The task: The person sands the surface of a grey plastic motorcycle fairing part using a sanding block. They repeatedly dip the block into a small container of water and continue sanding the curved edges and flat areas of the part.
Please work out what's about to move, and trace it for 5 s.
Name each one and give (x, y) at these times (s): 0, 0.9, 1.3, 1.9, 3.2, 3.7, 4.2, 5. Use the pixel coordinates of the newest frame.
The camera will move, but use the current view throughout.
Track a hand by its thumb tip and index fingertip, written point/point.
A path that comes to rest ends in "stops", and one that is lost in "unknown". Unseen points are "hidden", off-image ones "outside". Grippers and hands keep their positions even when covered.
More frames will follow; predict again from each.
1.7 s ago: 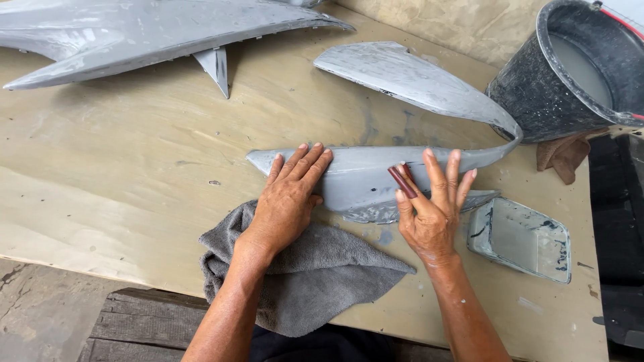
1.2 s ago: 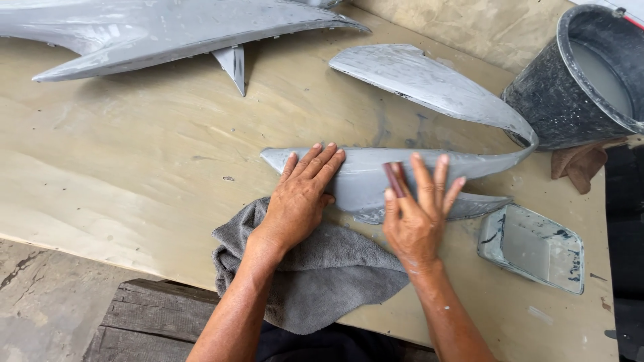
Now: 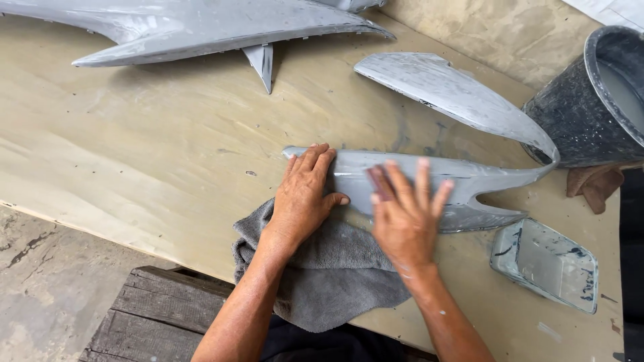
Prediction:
dark red sanding block: (380, 183) (361, 182) (400, 183) (368, 213) (386, 218) (381, 215) (402, 209) (385, 212)
left hand: (347, 205)/(333, 152) (348, 207)/(334, 154) (330, 193)/(334, 154) (327, 187)/(335, 154) (337, 197)/(330, 155) stops
right hand: (376, 191)/(375, 172) (359, 193)/(358, 181) (393, 192)/(397, 170) (369, 218)/(358, 202) (391, 225)/(375, 214) (383, 221)/(370, 208) (400, 214)/(391, 198) (386, 218)/(377, 202)

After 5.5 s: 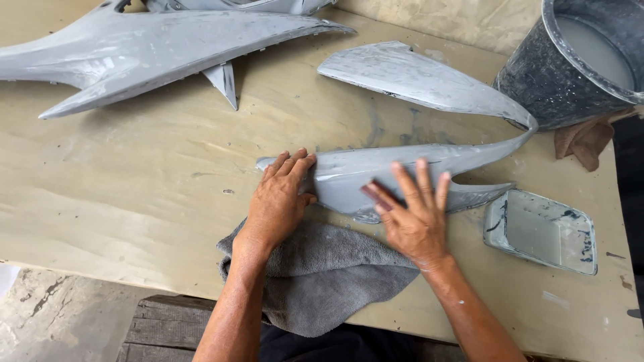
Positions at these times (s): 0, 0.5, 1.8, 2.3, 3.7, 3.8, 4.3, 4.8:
dark red sanding block: (380, 196) (402, 185) (428, 170) (402, 190) (462, 191) (463, 191) (448, 191) (432, 187)
grey forked motorcycle fairing: (413, 169) (411, 168) (417, 166) (425, 166) (433, 164) (434, 164) (429, 160) (404, 158)
left hand: (311, 203)/(312, 158) (312, 201)/(313, 159) (320, 193)/(322, 152) (355, 192)/(336, 146) (411, 197)/(388, 137) (422, 194)/(402, 137) (430, 183)/(414, 133) (420, 168)/(394, 133)
right hand: (380, 200)/(371, 184) (401, 191)/(395, 173) (425, 181)/(423, 169) (401, 197)/(398, 178) (452, 198)/(458, 182) (453, 198)/(459, 182) (443, 199)/(443, 185) (427, 197)/(428, 185)

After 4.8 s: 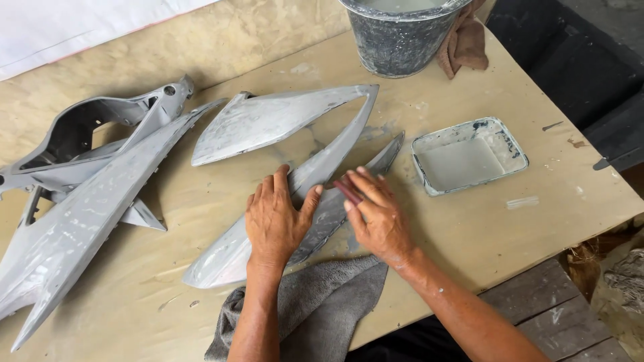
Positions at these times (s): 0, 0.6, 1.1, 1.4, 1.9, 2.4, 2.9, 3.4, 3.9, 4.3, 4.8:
dark red sanding block: (349, 189) (352, 188) (334, 203) (330, 201) (330, 200) (332, 202) (335, 201) (333, 201) (341, 197) (331, 204) (329, 206)
left hand: (321, 188)/(286, 172) (308, 178)/(287, 171) stops
right hand: (349, 201)/(346, 188) (351, 198)/(349, 187) (330, 213)/(327, 202) (327, 209)/(325, 202) (327, 207)/(324, 202) (329, 208)/(326, 202) (333, 208)/(329, 202) (331, 208)/(326, 201) (339, 205)/(334, 197) (328, 212)/(324, 203) (326, 214)/(321, 204)

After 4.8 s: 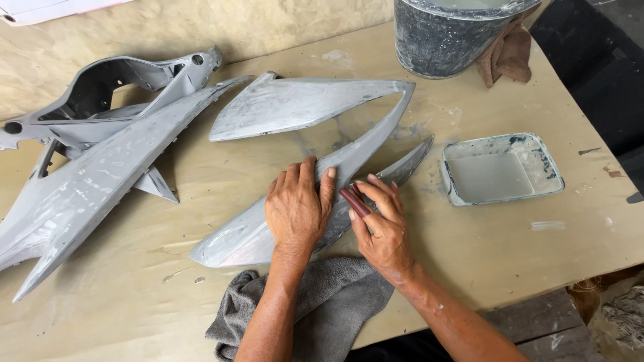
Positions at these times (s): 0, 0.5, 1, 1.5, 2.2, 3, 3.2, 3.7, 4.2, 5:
dark red sanding block: (355, 201) (356, 193) (365, 190) (360, 197) (363, 198) (390, 180) (373, 190) (380, 187) (365, 189) (373, 190)
right hand: (350, 208)/(347, 198) (350, 201)/(348, 192) (362, 198)/(358, 188) (354, 207)/(351, 196) (360, 206)/(356, 195) (383, 188)/(383, 176) (370, 197)/(366, 188) (376, 195)/(373, 186) (364, 198)/(360, 189) (368, 200)/(366, 188)

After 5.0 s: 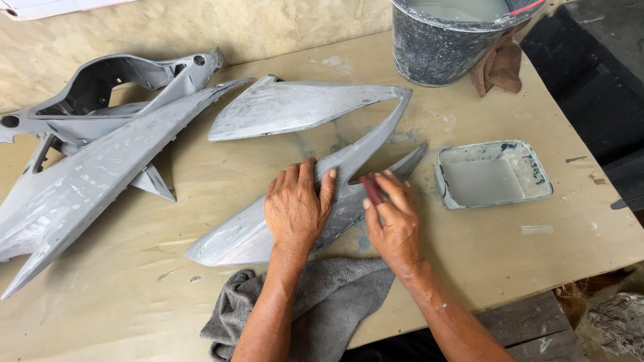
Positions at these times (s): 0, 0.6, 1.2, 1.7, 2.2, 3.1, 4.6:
dark red sanding block: (372, 190) (365, 194) (352, 205) (350, 201) (360, 196) (365, 193) (386, 183)
right hand: (367, 200)/(365, 188) (361, 203)/(358, 193) (348, 213)/(344, 202) (345, 206)/(342, 196) (356, 204)/(353, 194) (364, 201)/(362, 192) (383, 190)/(382, 179)

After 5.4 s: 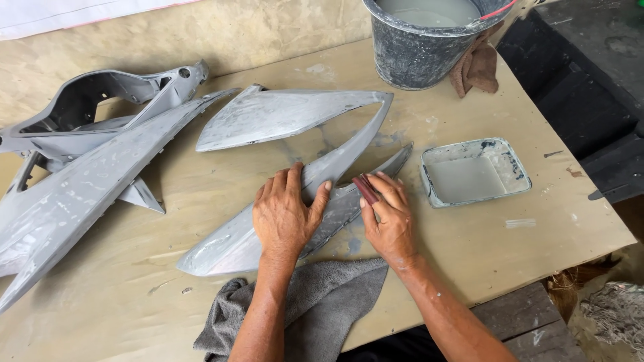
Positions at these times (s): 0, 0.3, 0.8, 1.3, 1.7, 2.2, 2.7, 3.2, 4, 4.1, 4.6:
dark red sanding block: (366, 189) (371, 185) (372, 184) (356, 194) (344, 201) (463, 163) (475, 170) (476, 168) (362, 173) (341, 183) (336, 183)
left hand: (328, 185)/(298, 166) (328, 184)/(298, 166) (326, 182)/(298, 165) (316, 177)/(298, 166) (312, 176)/(298, 165) (317, 175)/(300, 166) (454, 183)/(457, 182) (452, 169)/(452, 174) (302, 161)/(304, 144) (298, 160)/(294, 152) (302, 171)/(299, 166)
right hand: (360, 198)/(358, 186) (369, 192)/(365, 183) (372, 191)/(370, 182) (353, 204)/(351, 194) (341, 209)/(338, 199) (457, 170)/(453, 166) (478, 182)/(477, 183) (488, 181)/(484, 185) (362, 188)/(359, 177) (342, 197)/(339, 186) (337, 197)/(333, 184)

